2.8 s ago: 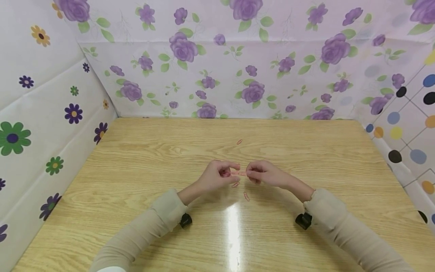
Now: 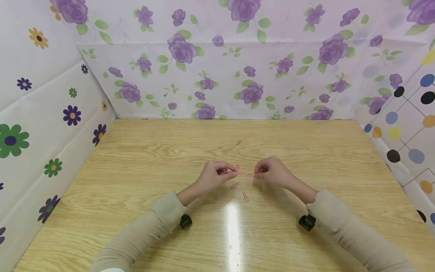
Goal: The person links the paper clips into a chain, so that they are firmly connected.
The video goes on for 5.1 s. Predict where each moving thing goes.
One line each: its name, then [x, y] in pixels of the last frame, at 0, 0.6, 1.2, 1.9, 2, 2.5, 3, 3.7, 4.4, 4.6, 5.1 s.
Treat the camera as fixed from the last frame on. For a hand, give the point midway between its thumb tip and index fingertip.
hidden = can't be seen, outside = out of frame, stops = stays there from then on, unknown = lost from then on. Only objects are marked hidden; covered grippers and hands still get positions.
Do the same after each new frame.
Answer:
pink paper clip chain: [230, 172] [231, 171] [232, 172] [232, 172] [232, 172] [230, 172] [232, 176] [234, 177] [225, 177] [222, 177] [213, 178]
pink paper clip: [252, 175] [251, 174] [247, 174] [246, 174] [246, 173] [247, 172] [244, 173] [240, 175] hidden hidden hidden
left hand: [234, 172] [235, 171] [235, 172] [235, 173] [234, 173] [233, 173] [232, 177] [234, 176] [226, 174] [223, 172] [217, 171]
right hand: [251, 175] [250, 174] [246, 174] [246, 173] [246, 173] [248, 171] [245, 172] [240, 174] [242, 157] [241, 147] [235, 142]

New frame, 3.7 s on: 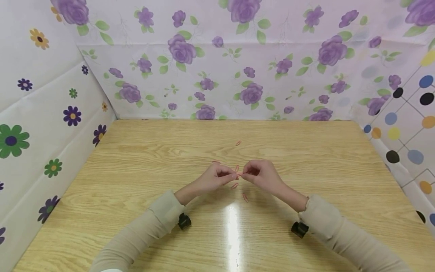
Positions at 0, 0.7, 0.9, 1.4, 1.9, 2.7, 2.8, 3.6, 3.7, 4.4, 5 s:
pink paper clip chain: [234, 178] [225, 178] [221, 177] [213, 179] [208, 171] stops
pink paper clip: [238, 143] [238, 143] [238, 143] [238, 143] [238, 144] [231, 153] [229, 155] [220, 161] stops
left hand: [234, 176] [226, 174] [223, 173] [217, 172] [212, 164] [209, 160] [210, 160] stops
right hand: [239, 174] [242, 157] [241, 148] [234, 143] [235, 146] [231, 154] [230, 156] [222, 162] stops

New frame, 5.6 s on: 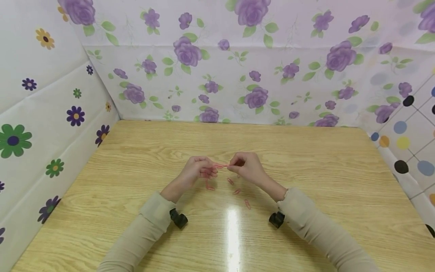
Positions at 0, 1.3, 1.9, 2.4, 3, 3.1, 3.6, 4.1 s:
pink paper clip: hidden hidden [218, 166] [221, 162] [228, 166] stops
right hand: [226, 167] [221, 163] [217, 166] [219, 161] [226, 164] [227, 165] [228, 167] [228, 169]

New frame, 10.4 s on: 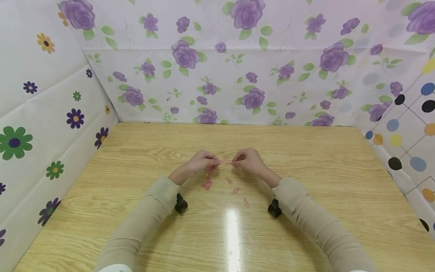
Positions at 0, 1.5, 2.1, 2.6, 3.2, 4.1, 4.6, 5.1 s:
pink paper clip: [229, 181] [229, 181] [229, 181] [229, 181] [229, 181] [232, 171] [234, 170] [229, 169]
right hand: [229, 162] [230, 163] [228, 165] [226, 164] [227, 175] [228, 172] [230, 170] [229, 169]

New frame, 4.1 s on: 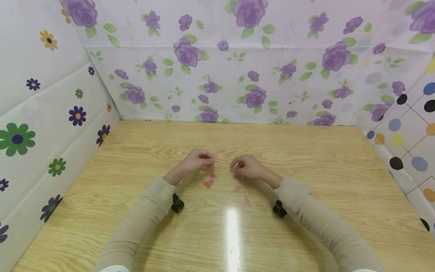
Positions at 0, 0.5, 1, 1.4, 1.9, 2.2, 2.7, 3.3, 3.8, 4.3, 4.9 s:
left hand: [213, 160] [215, 162] [217, 164] [218, 165] [219, 166] [219, 166] [216, 164] [220, 163] stops
right hand: [229, 171] [232, 168] [230, 167] [228, 167] [227, 167] [227, 167] [229, 165] [228, 165] [227, 166] [231, 169] [240, 186]

